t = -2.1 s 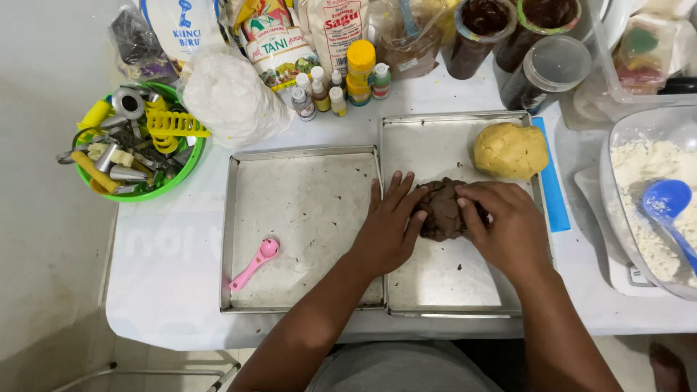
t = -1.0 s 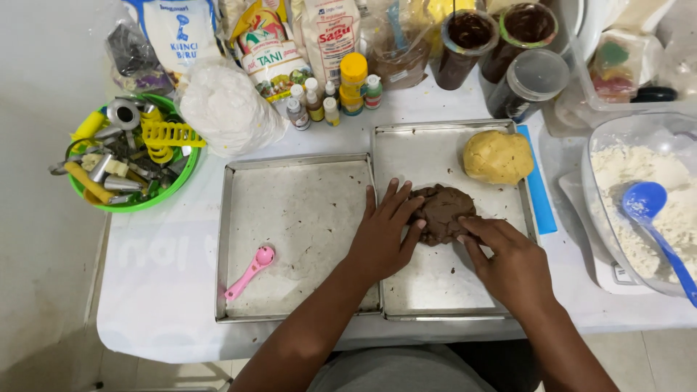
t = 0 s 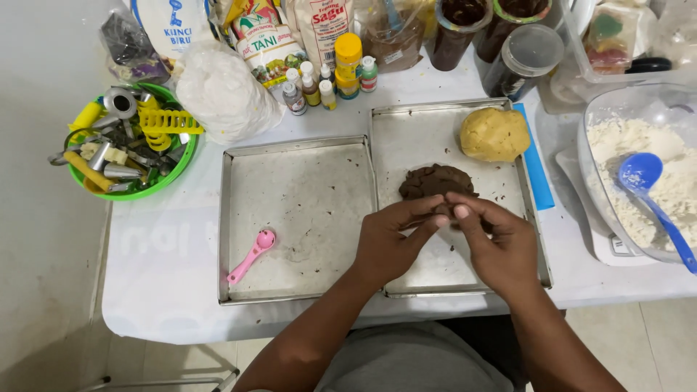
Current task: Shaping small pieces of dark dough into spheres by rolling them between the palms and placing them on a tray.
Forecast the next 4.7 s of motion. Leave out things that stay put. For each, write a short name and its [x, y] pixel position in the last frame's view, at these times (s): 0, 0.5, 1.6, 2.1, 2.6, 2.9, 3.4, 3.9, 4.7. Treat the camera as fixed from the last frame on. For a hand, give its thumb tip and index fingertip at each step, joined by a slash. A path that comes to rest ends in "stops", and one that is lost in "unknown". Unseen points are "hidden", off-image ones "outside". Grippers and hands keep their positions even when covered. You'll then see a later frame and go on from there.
pink measuring spoon: [253, 256] [253, 256] [245, 275] [403, 211] [501, 194] [505, 199] stops
left hand: [439, 221]/[439, 194] [359, 203]/[411, 179] [246, 311]/[294, 314] [550, 288]/[482, 302] outside [524, 309]/[556, 281] [341, 176]/[389, 162] [330, 176]/[387, 148] [322, 182]/[381, 146]
right hand: [460, 210]/[452, 193] [392, 273]/[378, 230] [278, 280]/[255, 258] [425, 232]/[405, 220] [524, 209]/[541, 192] [504, 228]/[513, 211] [385, 266]/[378, 222] [378, 270]/[362, 239] [405, 246]/[386, 219]

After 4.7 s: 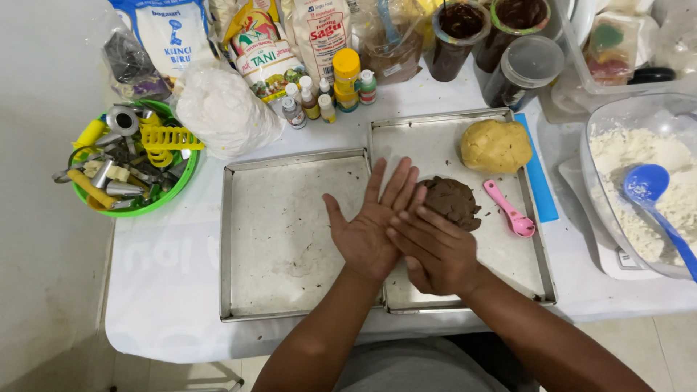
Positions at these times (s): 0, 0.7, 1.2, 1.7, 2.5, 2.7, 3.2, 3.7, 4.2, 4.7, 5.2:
left hand: [323, 196]/[382, 159] [344, 196]/[405, 171] [322, 194]/[374, 159] [353, 189]/[421, 174] [327, 199]/[382, 165] [328, 199]/[388, 167] [326, 201]/[386, 164] [345, 203]/[402, 170] [334, 206]/[389, 172] [377, 207]/[450, 184] [397, 236]/[466, 213]
right hand: [408, 262]/[388, 235] [387, 248]/[377, 223] [391, 284]/[374, 261] [372, 286]/[362, 258] [408, 256]/[403, 208] [399, 260]/[390, 216] [401, 269]/[384, 239] [382, 294]/[368, 267] [395, 262]/[381, 230] [355, 288]/[326, 242] [364, 336]/[328, 304]

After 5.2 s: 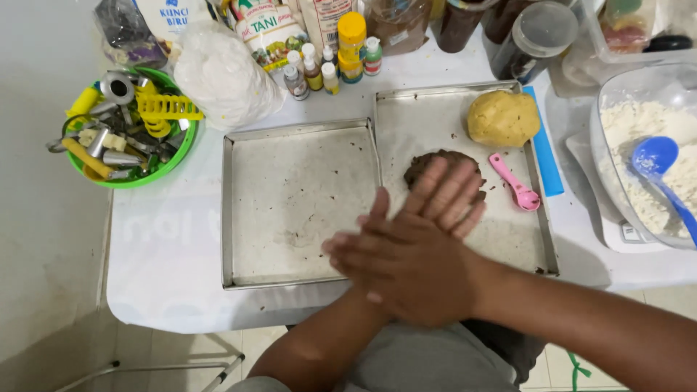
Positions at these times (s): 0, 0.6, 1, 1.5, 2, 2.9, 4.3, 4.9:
small dark dough piece: hidden hidden hidden [395, 217] [395, 220] [429, 212] hidden [375, 220]
left hand: [400, 197]/[470, 174] [374, 215]/[379, 156] [435, 206]/[479, 173] [351, 173]/[407, 154] [353, 173]/[414, 149] [434, 211]/[431, 197] [344, 182]/[407, 152] [322, 181]/[376, 160]
right hand: [365, 293]/[330, 262] [372, 317]/[335, 285] [375, 275]/[333, 238] [436, 215]/[416, 193] [416, 244]/[396, 209] [425, 212]/[435, 200] [411, 259]/[395, 227] [412, 244]/[396, 208]

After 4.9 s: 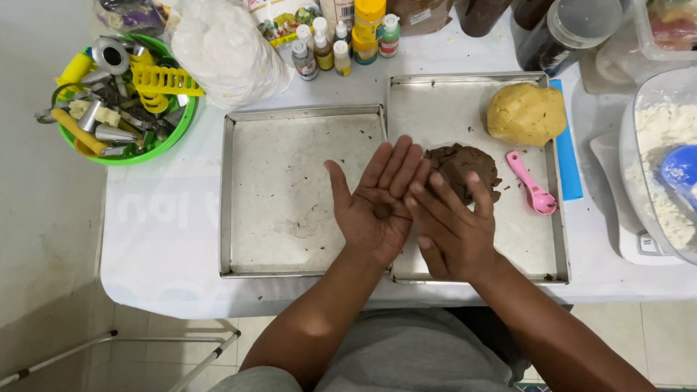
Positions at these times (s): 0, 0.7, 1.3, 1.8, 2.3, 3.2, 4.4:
small dark dough piece: [382, 210] hidden hidden [390, 196] [393, 203] [399, 215] [427, 215]
left hand: [329, 166]/[387, 147] [320, 159]/[390, 122] [336, 156]/[400, 123] [340, 155]/[403, 127] [338, 153]/[403, 123] [385, 159]/[440, 149] [419, 206]/[433, 198]
right hand: [420, 239]/[406, 200] [385, 255]/[368, 219] [394, 252]/[372, 219] [418, 218]/[412, 175] [395, 242]/[377, 211] [402, 226]/[396, 200] [424, 228]/[425, 199]

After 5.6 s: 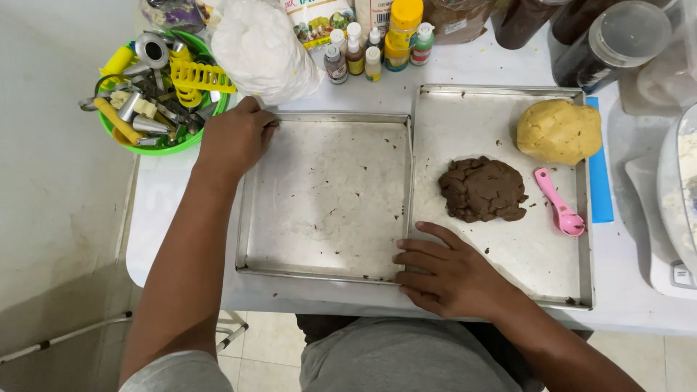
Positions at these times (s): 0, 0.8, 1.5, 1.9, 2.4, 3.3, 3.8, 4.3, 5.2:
left hand: [271, 126]/[270, 125] [271, 133]/[275, 128] [269, 135]/[271, 125] [270, 134]/[273, 123] [268, 126]/[264, 125] [267, 123]/[270, 121] [262, 126]/[268, 124] [287, 153]/[296, 144] [445, 205]/[453, 201]
right hand: [397, 283]/[397, 281] [397, 284]/[396, 281] [397, 283]/[397, 279] [398, 284]/[397, 280] [397, 282]/[397, 278] [398, 281]/[398, 279] [398, 281]/[398, 276] [442, 242]/[438, 234] [511, 225]/[521, 204]

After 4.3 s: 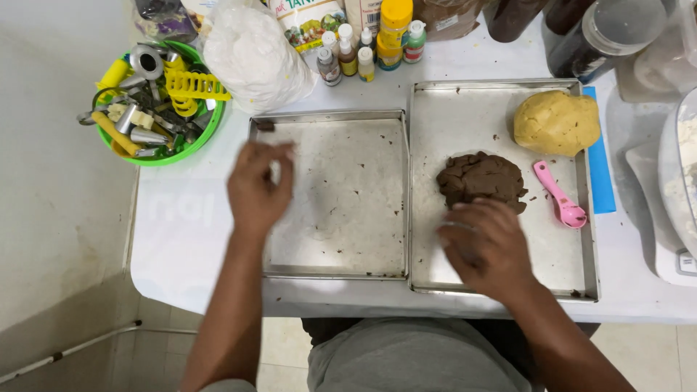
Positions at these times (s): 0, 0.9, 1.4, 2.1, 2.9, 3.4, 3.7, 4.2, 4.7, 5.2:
small dark dough piece: hidden hidden [518, 216] [504, 229] [497, 210] [507, 209] [518, 190] hidden hidden hidden
left hand: [285, 157]/[294, 148] [444, 203]/[452, 199] [456, 208]/[464, 203] [457, 218]/[463, 213] [488, 219]/[500, 192] [480, 224]/[484, 209] [489, 204]/[489, 184] [390, 141]/[454, 135] [372, 151]/[434, 142] [404, 161]/[456, 163]
right hand: [443, 240]/[439, 233] [512, 220]/[522, 199] [507, 219]/[520, 211] [517, 230]/[509, 222] [503, 217]/[509, 202] [507, 209]/[515, 197] [509, 192]/[527, 171] [403, 258]/[404, 205] [414, 272]/[405, 221] [423, 245]/[419, 197]

